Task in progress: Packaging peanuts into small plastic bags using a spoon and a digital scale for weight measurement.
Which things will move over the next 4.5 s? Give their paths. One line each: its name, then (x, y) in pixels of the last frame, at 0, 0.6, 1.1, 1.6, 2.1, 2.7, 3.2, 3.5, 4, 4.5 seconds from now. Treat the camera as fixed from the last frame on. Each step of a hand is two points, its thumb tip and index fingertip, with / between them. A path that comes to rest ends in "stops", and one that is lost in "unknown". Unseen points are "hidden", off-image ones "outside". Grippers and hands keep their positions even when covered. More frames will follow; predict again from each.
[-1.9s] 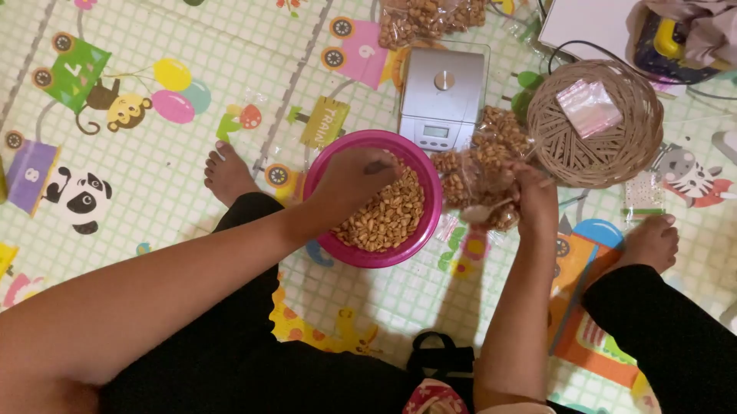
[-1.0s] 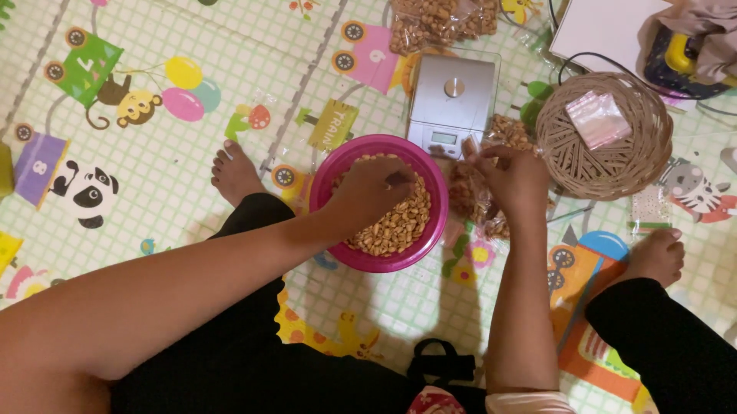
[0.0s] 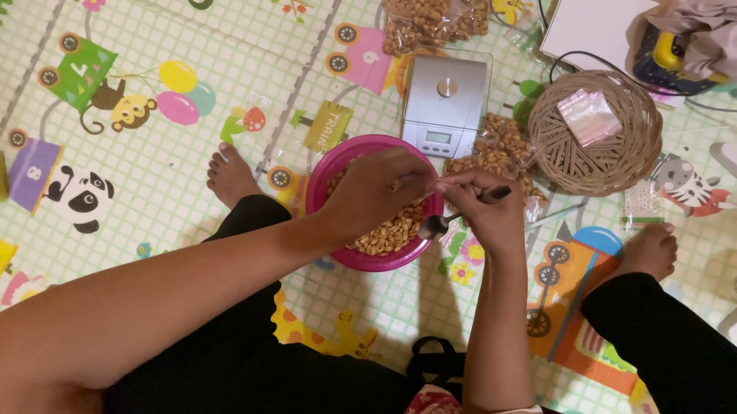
metal spoon: (454, 216) (480, 215) (504, 224) (474, 194) (474, 200) (470, 226) (461, 222) (469, 222) (482, 214) (515, 236)
small clear bag of peanuts: (424, 195) (446, 195) (456, 197) (496, 159) (494, 158) hidden hidden hidden hidden hidden
small clear bag of peanuts: hidden hidden hidden hidden (471, 207) (436, 203) (434, 202) (433, 205) (461, 198) (481, 214)
left hand: (425, 183)/(436, 175) (433, 179)/(436, 178) (432, 204)/(446, 169) (412, 215)/(426, 179) (410, 217)/(422, 182) (432, 195)/(436, 190) (434, 191)/(450, 186) (429, 194)/(437, 190) (441, 188)/(444, 183) (434, 207)/(448, 181)
right hand: (439, 189)/(444, 179) (464, 191)/(470, 178) (476, 205)/(479, 199) (494, 166)/(490, 168) (467, 197)/(468, 197) (452, 202)/(452, 191) (451, 197)/(455, 186) (445, 200)/(450, 189) (488, 191)/(492, 183) (500, 211)/(504, 209)

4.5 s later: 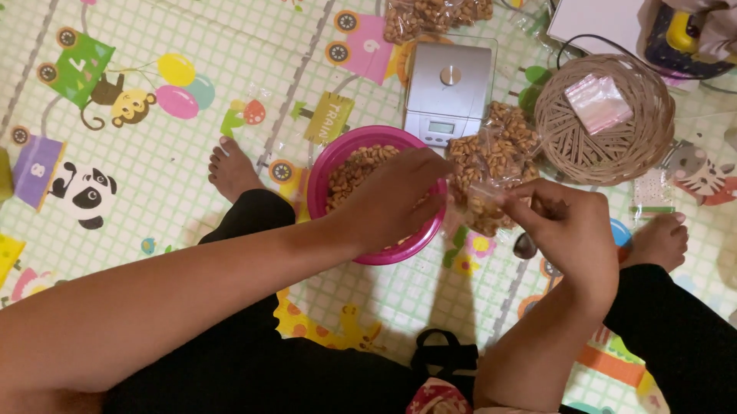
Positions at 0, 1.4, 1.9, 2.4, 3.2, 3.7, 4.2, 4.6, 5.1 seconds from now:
metal spoon: (531, 239) (458, 246) stops
small clear bag of peanuts: (487, 206) (503, 190) (503, 190) hidden hidden hidden hidden hidden hidden
small clear bag of peanuts: hidden hidden (490, 223) (486, 206) (451, 220) (458, 216) (474, 218) (500, 209) (496, 194)
left hand: (438, 199)/(453, 172) (424, 203)/(433, 189) (420, 206)/(427, 194) (424, 206)/(430, 193) (438, 205)/(441, 198) (440, 208)/(438, 201) (443, 205)/(439, 203) (425, 194)/(427, 189) (426, 190)/(426, 196)
right hand: (507, 203)/(511, 201) (453, 236)/(464, 233) (486, 219)/(503, 226) (487, 203)/(487, 192) (452, 208)/(472, 173) (457, 204)/(474, 180) (487, 211)/(506, 192) (512, 208)/(514, 184) (489, 199)/(501, 189)

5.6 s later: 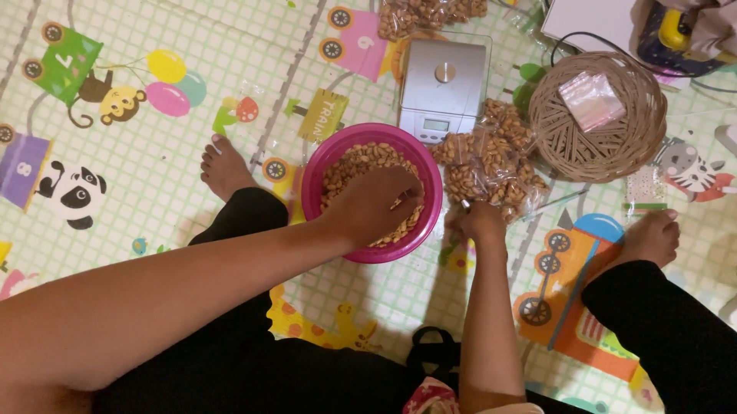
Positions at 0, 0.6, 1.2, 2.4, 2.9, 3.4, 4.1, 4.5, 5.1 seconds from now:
small clear zip bag: (458, 207) (462, 203) (427, 186) (393, 181) (405, 171) (405, 168) (399, 178) (387, 167) (379, 160)
left hand: (417, 199)/(418, 196) (419, 197)/(407, 199) (418, 192)/(414, 183) (394, 177)/(383, 165) (389, 176)/(396, 142) (375, 153)/(379, 152) (406, 195)/(418, 154) (391, 181)/(400, 140) (365, 174)/(377, 138)
right hand: (459, 225)/(463, 232) (485, 195)/(484, 189) (424, 187)/(445, 173) (401, 191)/(400, 184) (429, 180)/(422, 174) (439, 180)/(437, 173) (417, 176)/(412, 165) (449, 155)/(419, 172) (414, 167)/(406, 181)

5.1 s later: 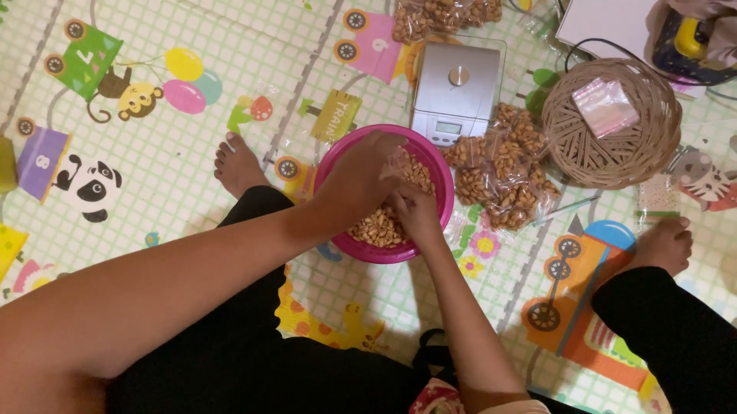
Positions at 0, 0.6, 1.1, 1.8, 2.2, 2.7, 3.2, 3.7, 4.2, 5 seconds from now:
metal spoon: hidden (421, 187) (423, 187) (414, 181) (402, 193) (400, 193) (424, 179) (412, 179) (422, 177) (405, 192)
small clear zip bag: (393, 164) (368, 174) (379, 184) (370, 169) (372, 172) (374, 171) (373, 174) (377, 183) stops
left hand: (378, 178)/(392, 143) (370, 184)/(385, 144) (381, 196)/(397, 155) (375, 173)/(382, 134) (374, 178)/(385, 138) (373, 181)/(386, 141) (371, 177)/(382, 144) (375, 194)/(395, 151) (375, 190)/(389, 144) (369, 191)/(387, 146)
right hand: (426, 172)/(419, 186) (444, 159)/(435, 182) (426, 176)/(421, 182) (419, 182)/(420, 184) (406, 184)/(402, 189) (396, 185)/(396, 189) (452, 163)/(440, 174) (411, 175)/(419, 171) (429, 169)/(430, 170) (419, 180)/(414, 185)

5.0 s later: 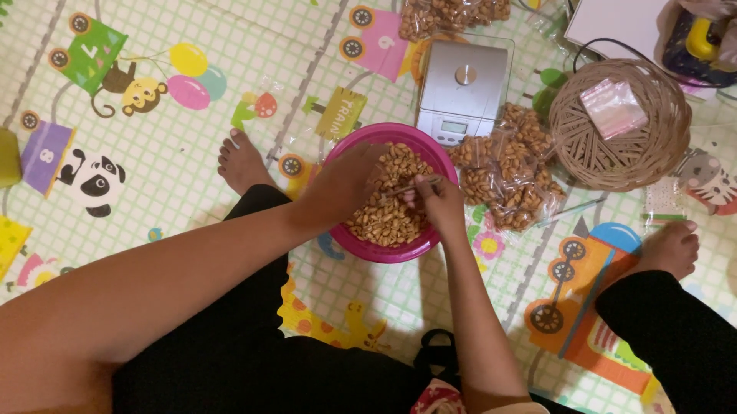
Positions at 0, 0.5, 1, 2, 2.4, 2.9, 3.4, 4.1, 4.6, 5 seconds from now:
metal spoon: (407, 190) (431, 172) (419, 176) (420, 186) (424, 176) (416, 180) (399, 191) (428, 178) (416, 181) (441, 168)
right hand: (421, 178)/(415, 182) (463, 156)/(454, 164) (429, 169)/(431, 168) (433, 167)/(429, 178) (439, 160)/(433, 167) (412, 170)/(426, 170) (399, 183)/(400, 186) (456, 157)/(441, 173) (416, 167)/(419, 173) (455, 154)/(456, 161)

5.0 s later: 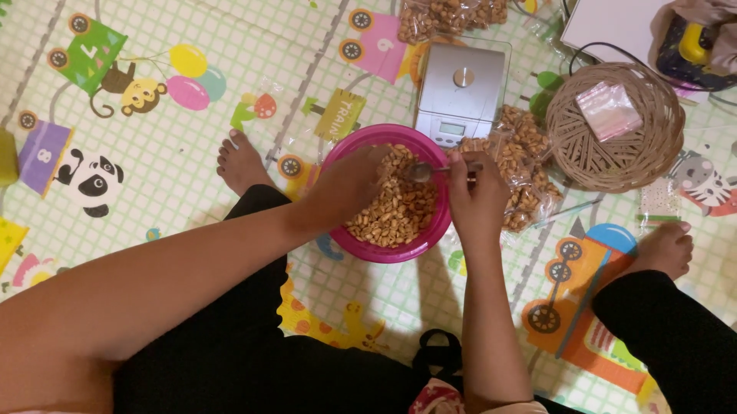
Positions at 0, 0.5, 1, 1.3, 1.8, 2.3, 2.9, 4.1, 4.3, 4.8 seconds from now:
metal spoon: (441, 169) (411, 189) hidden hidden hidden hidden (432, 189) stops
small clear zip bag: (381, 177) (390, 175) (408, 187) (412, 191) (415, 188) (417, 189) (435, 215) (447, 202) (459, 198) (508, 178)
left hand: (378, 187)/(391, 144) (395, 176)/(393, 160) (411, 180)/(410, 169) (409, 177)/(408, 172) (416, 185)/(413, 167) (411, 181)/(413, 175) (422, 206)/(431, 199) (448, 190)/(452, 184) (447, 190)/(451, 183) (412, 168)/(412, 165)
right hand: (455, 155)/(456, 163) (412, 183)/(431, 154) (412, 197)/(407, 177) (419, 183)/(412, 174) (427, 178)/(424, 174) (420, 181)/(425, 157) (441, 204)/(443, 192) (457, 192)/(460, 186) (477, 195)/(479, 185) (527, 175)/(533, 172)

